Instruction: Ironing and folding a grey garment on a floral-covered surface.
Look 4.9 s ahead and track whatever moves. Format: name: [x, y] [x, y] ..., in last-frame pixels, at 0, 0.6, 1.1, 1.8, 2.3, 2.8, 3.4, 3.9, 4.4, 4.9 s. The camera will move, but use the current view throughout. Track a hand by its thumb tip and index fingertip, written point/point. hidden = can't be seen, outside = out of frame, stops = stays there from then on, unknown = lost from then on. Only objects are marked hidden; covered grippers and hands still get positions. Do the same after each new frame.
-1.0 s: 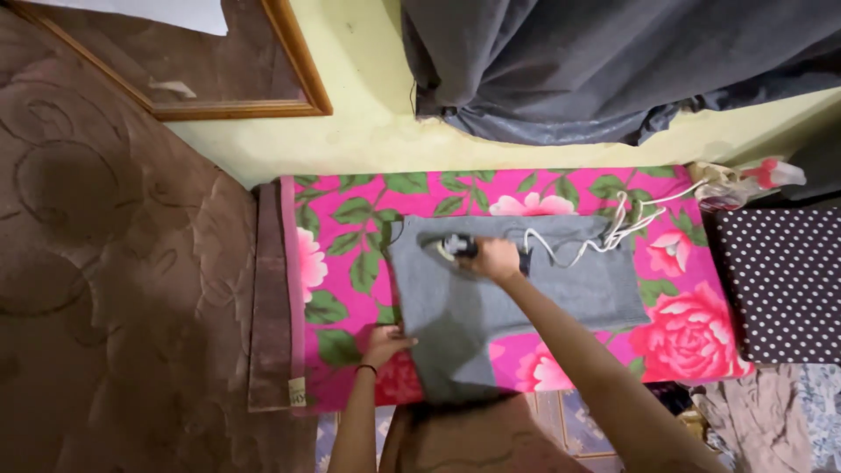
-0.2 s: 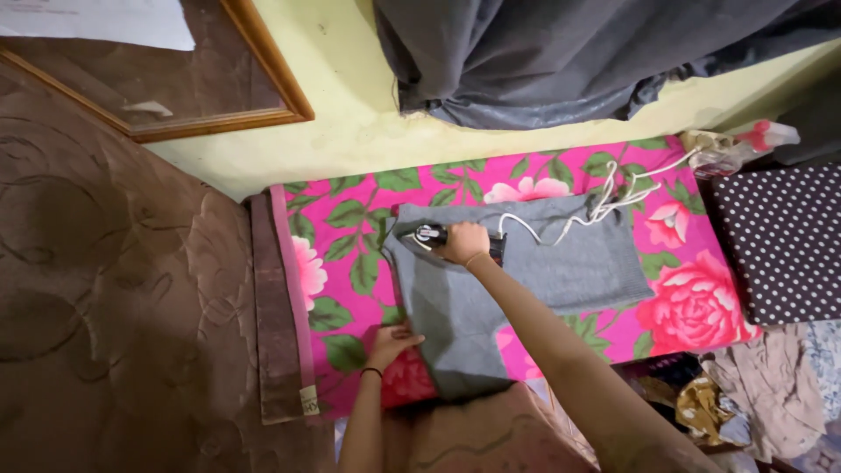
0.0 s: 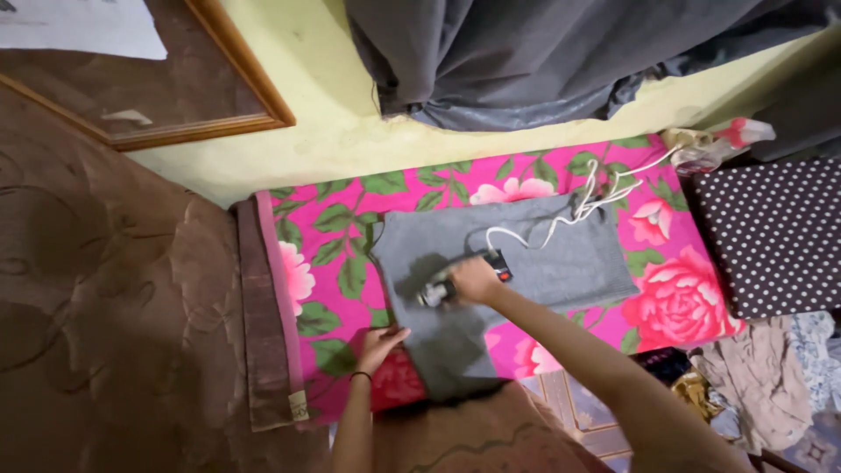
black clothes iron with white cord: [463, 280] [553, 260] [558, 240] [643, 260] [660, 245] [776, 236] [755, 209] [725, 201] [725, 201] [675, 191]
left hand: [407, 331]/[405, 332] [422, 328]/[392, 266] [428, 331]/[397, 266] [426, 332]/[397, 267] [425, 336]/[397, 271] [430, 335]/[401, 269] [427, 336]/[398, 271] [430, 334]/[400, 269] [431, 333]/[401, 268] [410, 340]/[423, 317]
right hand: [448, 304]/[448, 280] [513, 272]/[536, 260] [507, 245]/[529, 244] [574, 281]/[580, 258] [628, 250]/[627, 242] [714, 249]/[722, 245] [690, 228]/[697, 225] [659, 220]/[669, 220] [666, 224]/[681, 226] [516, 348]/[513, 344]

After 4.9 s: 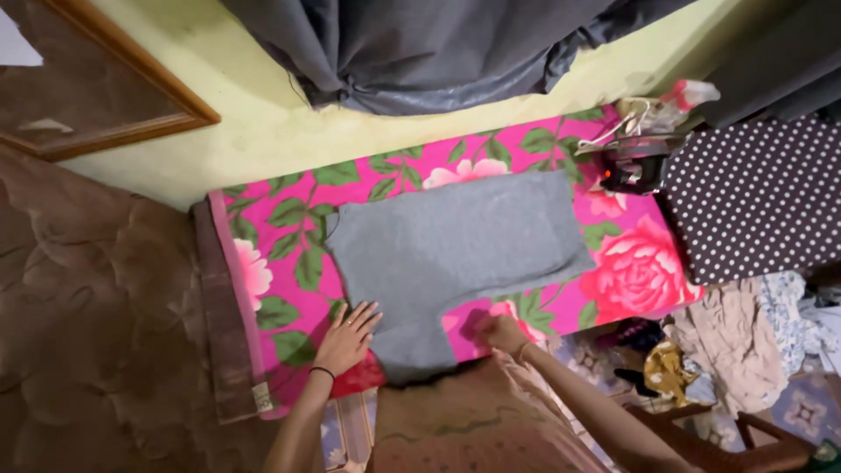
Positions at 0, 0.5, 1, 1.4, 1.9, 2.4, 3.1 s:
grey long-sleeved top: [444, 252] [430, 246] [422, 250] [413, 250] [421, 242] [419, 254] [417, 252]
left hand: [367, 336]/[379, 312] [358, 349]/[377, 320] [352, 337]/[370, 308] [355, 336]/[367, 298] [360, 308]/[348, 316] [347, 313]/[338, 312] [345, 316]/[324, 300]
right hand: [480, 334]/[477, 331] [424, 360]/[427, 348] [452, 472]/[447, 461] [520, 413]/[519, 386] [379, 166]/[381, 165] [479, 217]/[482, 214] [508, 255]/[527, 229]

